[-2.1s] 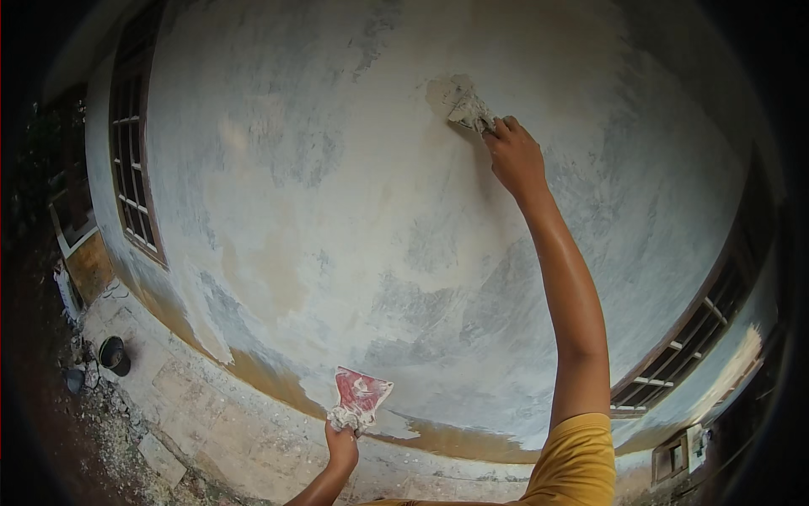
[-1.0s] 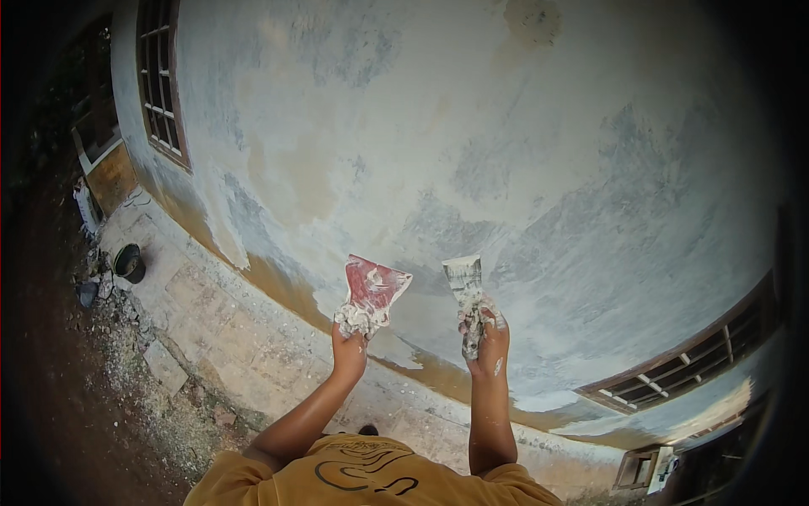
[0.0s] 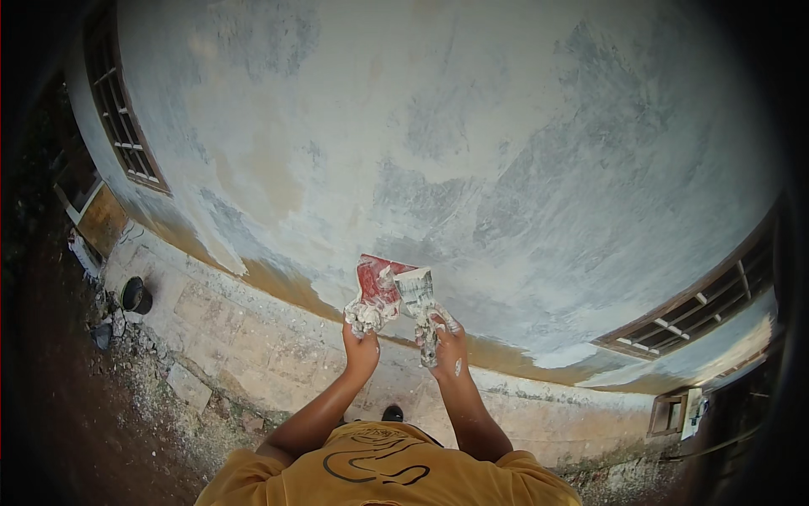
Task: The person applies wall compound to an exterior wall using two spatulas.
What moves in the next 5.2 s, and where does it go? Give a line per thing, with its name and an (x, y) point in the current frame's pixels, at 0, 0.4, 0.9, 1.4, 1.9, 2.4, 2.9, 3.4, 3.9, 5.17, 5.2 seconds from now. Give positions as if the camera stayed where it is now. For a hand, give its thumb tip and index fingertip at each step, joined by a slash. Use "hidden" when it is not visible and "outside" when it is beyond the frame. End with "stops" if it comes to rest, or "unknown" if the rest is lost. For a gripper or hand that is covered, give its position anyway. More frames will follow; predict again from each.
wide red plastic spatula: (378, 286) (385, 286) (373, 277) (390, 288) (380, 290) (370, 289) (353, 292) (357, 296) (354, 296) (362, 304) (364, 305)
narrow metal putty knife: (421, 307) (405, 311) (407, 329) (426, 309) (479, 243) outside outside outside outside outside outside
left hand: (372, 330)/(362, 304) (375, 328)/(370, 307) (368, 321)/(357, 298) (380, 330)/(369, 309) (370, 333)/(361, 307) (364, 330)/(352, 305) (350, 328)/(337, 308) (351, 333)/(339, 312) (350, 333)/(339, 312) (355, 343)/(344, 321) (355, 343)/(344, 322)
right hand: (430, 326)/(424, 310) (416, 326)/(411, 310) (421, 343)/(415, 328) (434, 323)/(431, 309) (480, 259)/(478, 245) (498, 21)/(488, 7) (518, 19)/(505, 9) outside outside outside outside

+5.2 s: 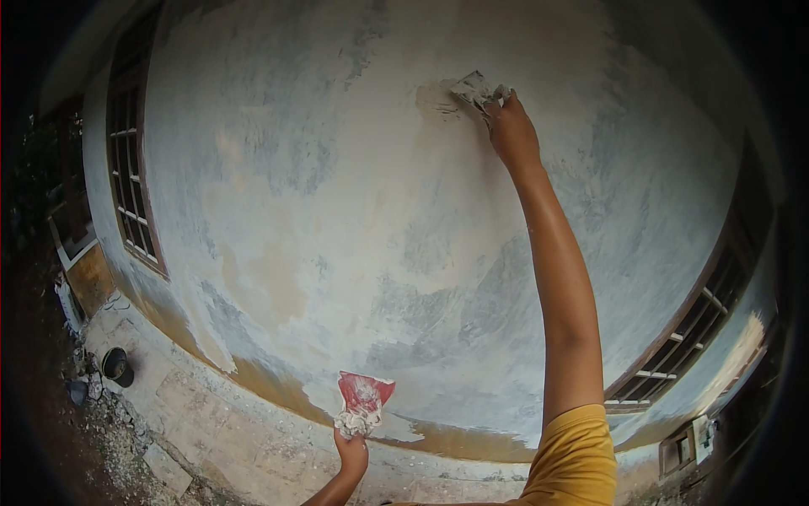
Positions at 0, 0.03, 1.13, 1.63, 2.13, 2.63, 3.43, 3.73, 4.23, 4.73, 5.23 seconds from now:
wide red plastic spatula: (363, 400) (365, 400) (351, 399) (346, 399) (358, 401) (354, 400) (361, 401) (357, 402) (357, 403) (354, 399) (345, 400)
narrow metal putty knife: (482, 94) (479, 93) (434, 119) (454, 120) (466, 102) (470, 106) (444, 108) (488, 120) (448, 119) (436, 106) (486, 117)
left hand: (358, 434)/(347, 415) (359, 434)/(347, 415) (348, 433)/(336, 412) (345, 433)/(330, 413) (355, 435)/(341, 415) (353, 432)/(339, 415) (357, 433)/(343, 415) (354, 436)/(340, 418) (355, 435)/(339, 417) (351, 433)/(336, 415) (344, 434)/(329, 414)
right hand: (493, 120)/(484, 110) (488, 118)/(481, 108) (431, 149)/(433, 137) (472, 145)/(460, 136) (492, 120)/(472, 108) (499, 120)/(479, 109) (473, 124)/(450, 113) (509, 136)/(489, 123) (477, 139)/(455, 128) (467, 128)/(446, 117) (495, 123)/(483, 110)

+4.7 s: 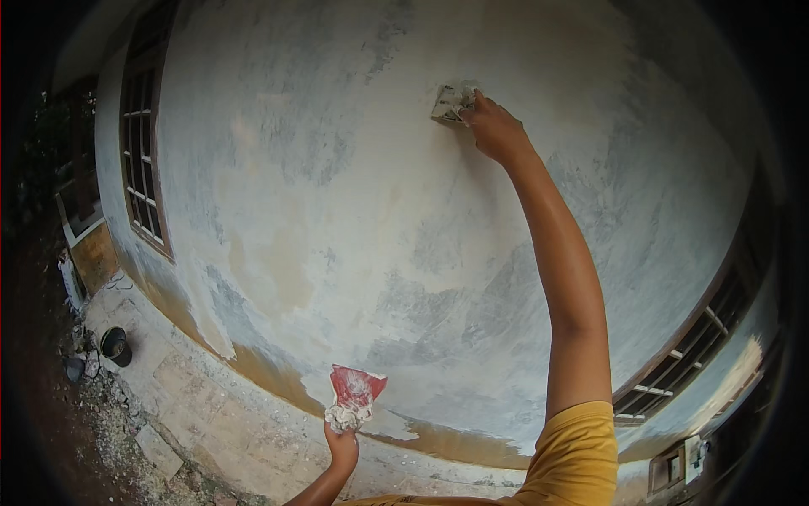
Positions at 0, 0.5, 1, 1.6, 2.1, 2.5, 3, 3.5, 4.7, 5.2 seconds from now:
wide red plastic spatula: (354, 393) (345, 394) (343, 367) (369, 368) (374, 364) (395, 372) (407, 381) (394, 385) (453, 346) (465, 331)
narrow metal putty knife: (458, 106) (507, 121) (429, 272) (403, 367) (440, 390) (416, 410) (416, 417) (408, 419) (386, 409) (380, 411)
left hand: (349, 427)/(334, 408) (342, 428)/(328, 407) (341, 403)/(329, 381) (367, 400)/(362, 379) (367, 394)/(365, 376) (387, 405)/(383, 388) (394, 413)/(396, 403) (391, 403)/(397, 403) (385, 405)/(389, 392) (385, 413)/(382, 394)
right hand: (486, 130)/(467, 118) (515, 128)/(504, 113) (449, 272)/(427, 263) (418, 391)/(412, 378) (440, 400)/(440, 384) (417, 405)/(418, 389) (418, 404)/(415, 392) (412, 405)/(407, 396) (468, 368)/(464, 354) (464, 346)/(476, 329)

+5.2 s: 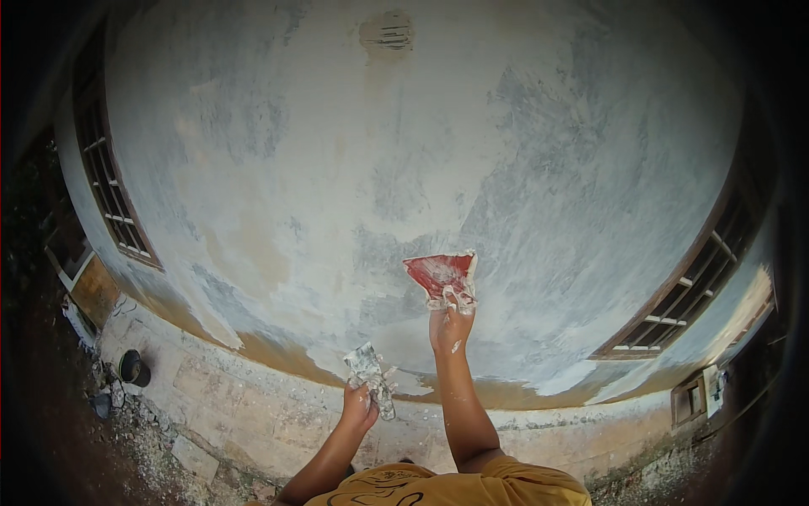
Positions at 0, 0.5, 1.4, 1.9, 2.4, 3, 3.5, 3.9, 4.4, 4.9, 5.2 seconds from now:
wide red plastic spatula: (444, 278) (410, 35) (410, 40) (394, 23) (389, 40) (450, 6) (390, 85) (400, 36) (374, 39) (382, 32) (433, 33)
right hand: (445, 295)/(457, 274) (403, 65)/(398, 55) (401, 64)/(400, 63) (390, 48)/(385, 45) (404, 68)/(399, 66) (452, 31)/(446, 30) (381, 100)/(381, 98) (412, 58)/(402, 55) (393, 51)/(389, 55) (411, 44)/(406, 50) (457, 46)/(453, 50)

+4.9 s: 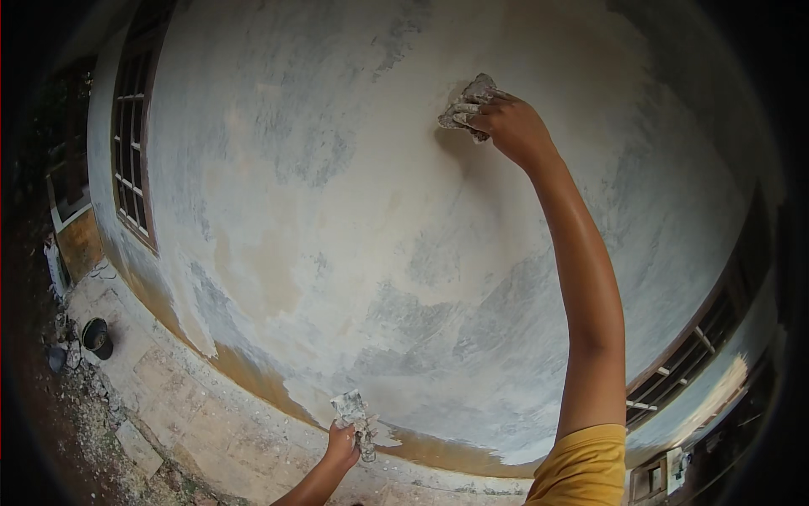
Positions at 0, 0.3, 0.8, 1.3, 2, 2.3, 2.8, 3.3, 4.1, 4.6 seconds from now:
wide red plastic spatula: (469, 106) (510, 121) (467, 112) (463, 83) (457, 131) (540, 116) (452, 169) (474, 132) (428, 422) (414, 437)
left hand: (362, 423)/(359, 406) (365, 422)/(363, 406) (362, 424)/(360, 406) (353, 422)/(351, 406) (365, 417)/(365, 401) (364, 420)/(363, 404) (366, 425)/(365, 408) (361, 420)/(363, 407) (354, 436)/(355, 423) (364, 446)/(361, 424)
right hand: (492, 128)/(485, 131) (528, 141)/(522, 143) (492, 127)/(486, 128) (490, 96)/(477, 95) (481, 149)/(475, 150) (554, 135)/(543, 130) (443, 180)/(442, 179) (454, 152)/(454, 150) (436, 435)/(441, 420) (425, 443)/(421, 434)

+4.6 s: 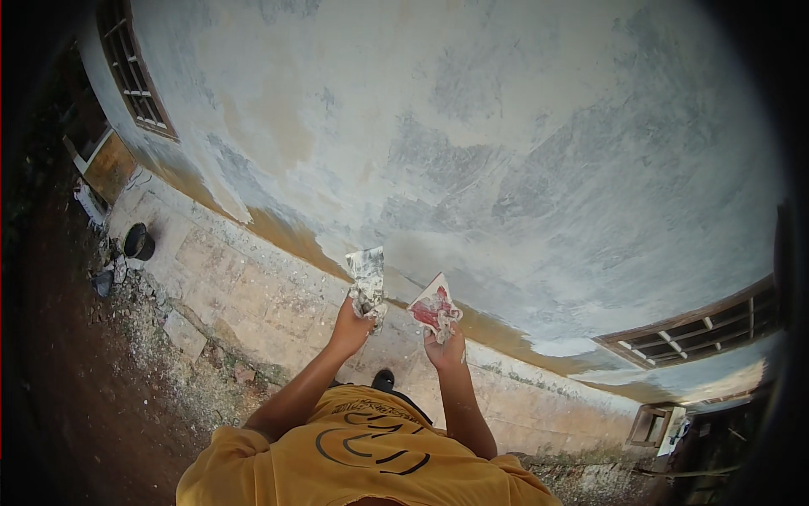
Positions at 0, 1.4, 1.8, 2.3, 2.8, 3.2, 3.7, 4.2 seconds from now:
wide red plastic spatula: (435, 307) (401, 312) (400, 318) (401, 317) (415, 309) (437, 295) (466, 261) (654, 84)
narrow metal putty knife: (368, 285) (382, 287) (384, 296) (382, 299) (383, 298) (379, 302) (362, 273) (381, 264)
left hand: (373, 315)/(371, 287) (380, 319)/(369, 291) (371, 320)/(369, 296) (367, 321)/(367, 299) (364, 320)/(364, 300) (360, 322)/(360, 299) (364, 309)/(364, 287) (386, 295)/(380, 280)
right hand: (446, 318)/(444, 305) (415, 324)/(411, 309) (408, 332)/(408, 315) (414, 322)/(410, 310) (433, 308)/(427, 295) (455, 300)/(449, 284) (474, 287)/(481, 262) (643, 127)/(651, 100)

